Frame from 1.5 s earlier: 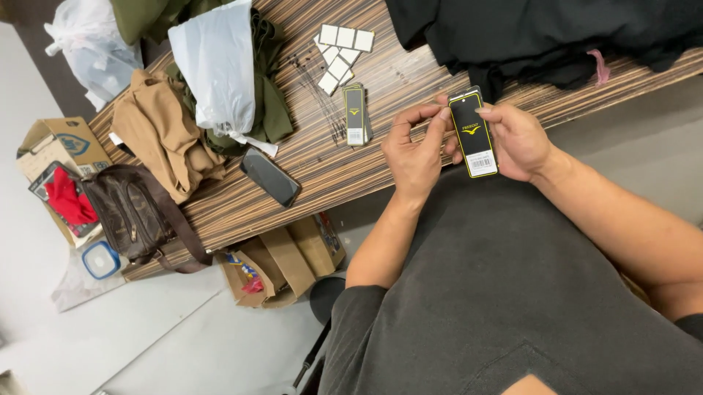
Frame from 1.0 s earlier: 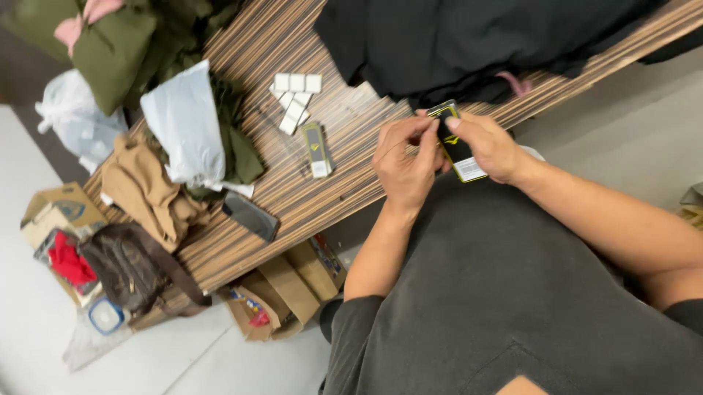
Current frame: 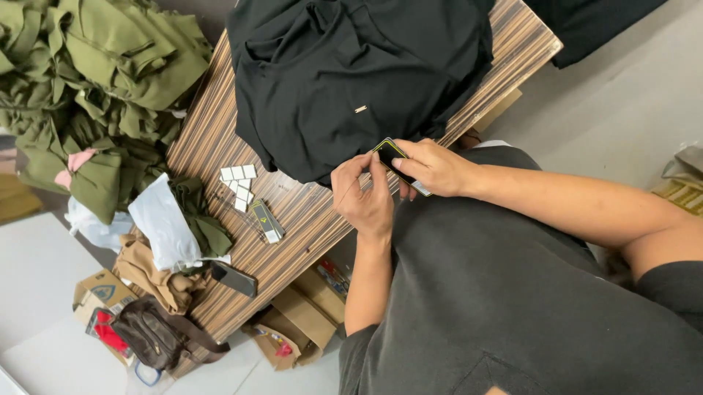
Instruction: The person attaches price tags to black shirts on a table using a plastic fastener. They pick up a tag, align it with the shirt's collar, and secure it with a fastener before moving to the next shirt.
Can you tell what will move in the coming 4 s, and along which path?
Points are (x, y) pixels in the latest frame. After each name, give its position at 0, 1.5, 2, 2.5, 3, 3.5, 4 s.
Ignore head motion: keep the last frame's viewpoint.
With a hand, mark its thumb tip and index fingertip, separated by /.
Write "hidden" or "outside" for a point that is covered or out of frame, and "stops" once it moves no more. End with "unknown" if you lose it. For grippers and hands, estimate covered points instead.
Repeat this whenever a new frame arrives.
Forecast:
black and yellow price tag: (400, 166) (402, 142) (410, 153) (413, 159) (414, 159) (420, 163) (417, 157)
thin black tag fastener: (357, 173) (357, 179) (363, 154) (377, 178) (392, 204) (408, 232) hidden
left hand: (373, 152)/(370, 157) (371, 142)/(370, 144) (371, 145)/(368, 152) (391, 151)/(387, 161) (394, 154)/(395, 166) (399, 170)/(408, 180) (394, 154)/(395, 160)
right hand: (390, 160)/(394, 176) (396, 152)/(390, 151) (402, 145)/(400, 152) (408, 143)/(404, 164) (413, 143)/(411, 173) (419, 146)/(379, 160) (412, 148)/(386, 163)

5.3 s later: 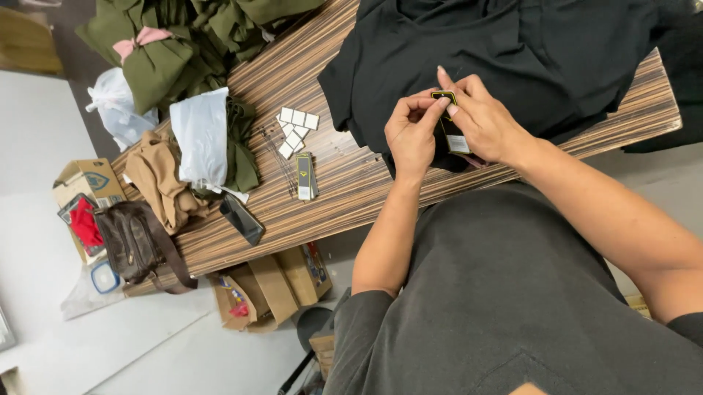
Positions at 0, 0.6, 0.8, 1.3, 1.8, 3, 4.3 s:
black and yellow price tag: (451, 122) (472, 104) (483, 83) (550, 97) (498, 98) (438, 141) (445, 153)
thin black tag fastener: hidden hidden hidden (599, 59) hidden (445, 99) hidden
black shirt: (483, 66) (483, 66) (471, 66) (498, 65) (491, 71) (472, 95) (486, 86)
left hand: (444, 99)/(434, 101) (400, 56)/(421, 60) (413, 45)/(413, 37) (488, 106)/(482, 78) (429, 76)/(431, 75) (380, 94)/(394, 103) (425, 79)/(428, 48)
right hand: (452, 106)/(439, 73) (486, 42)/(479, 48) (507, 25)/(510, 34) (605, 50)/(601, 56) (521, 64)/(522, 69) (452, 91)/(446, 97) (430, 98)/(425, 88)

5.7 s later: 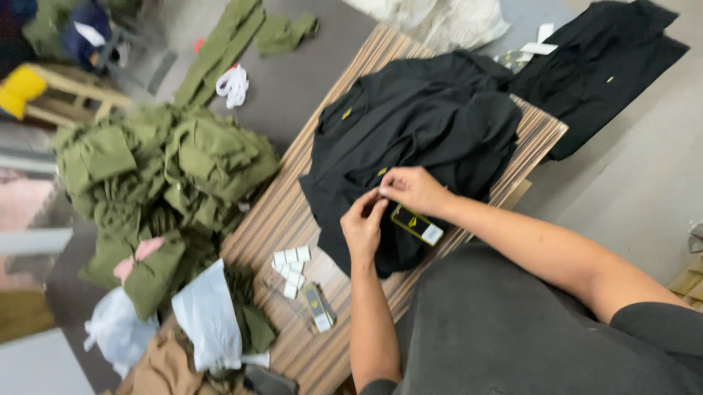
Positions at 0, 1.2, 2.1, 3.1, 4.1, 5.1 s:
black and yellow price tag: (416, 225) (402, 223) stops
black shirt: (415, 170) (406, 179) (408, 180) (411, 183) (408, 184) (403, 183)
left hand: (385, 198)/(377, 187) (370, 188)/(371, 185) (371, 184)/(374, 183) (372, 193)/(374, 192) (380, 193)/(383, 192) (385, 189)/(371, 177)
right hand: (382, 191)/(380, 189) (378, 159)/(391, 171) (385, 171)/(397, 175) (387, 176)/(397, 180) (385, 170)/(398, 189) (385, 181)/(390, 184)

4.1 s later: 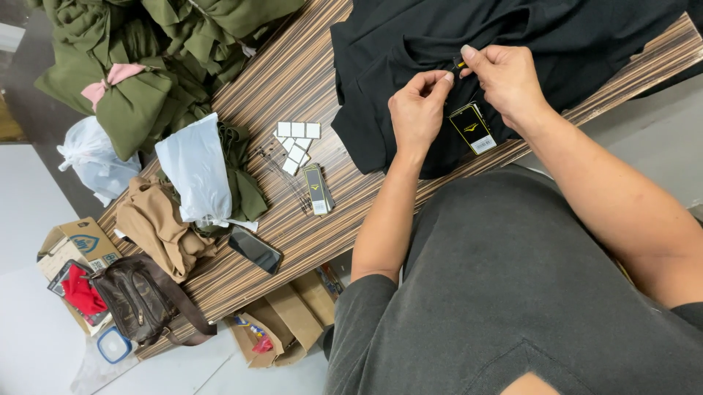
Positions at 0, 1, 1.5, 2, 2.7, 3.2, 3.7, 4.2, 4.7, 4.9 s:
thin black tag fastener: (454, 75) (450, 74) (449, 78) (475, 61) (477, 59) (464, 70) (463, 77) (466, 75) stops
black shirt: (489, 75) (483, 73) (486, 71) (491, 69) (487, 68) (489, 60) stops
left hand: (448, 78)/(451, 77) (455, 73)/(443, 51) (447, 84)/(439, 65) (475, 67)/(473, 66) (478, 53)/(479, 49) (470, 50)/(466, 53) (470, 51)/(468, 54) (473, 57)/(471, 57) (473, 65)/(471, 66) (472, 67)/(470, 66)
right hand: (463, 47)/(469, 78) (458, 63)/(463, 69) (458, 63)/(465, 71) (466, 67)/(468, 71) (470, 66)/(469, 79) (480, 89)/(459, 64) (469, 84)/(467, 70) (467, 79)/(467, 63) (470, 76)/(476, 62) (470, 76)/(476, 63)

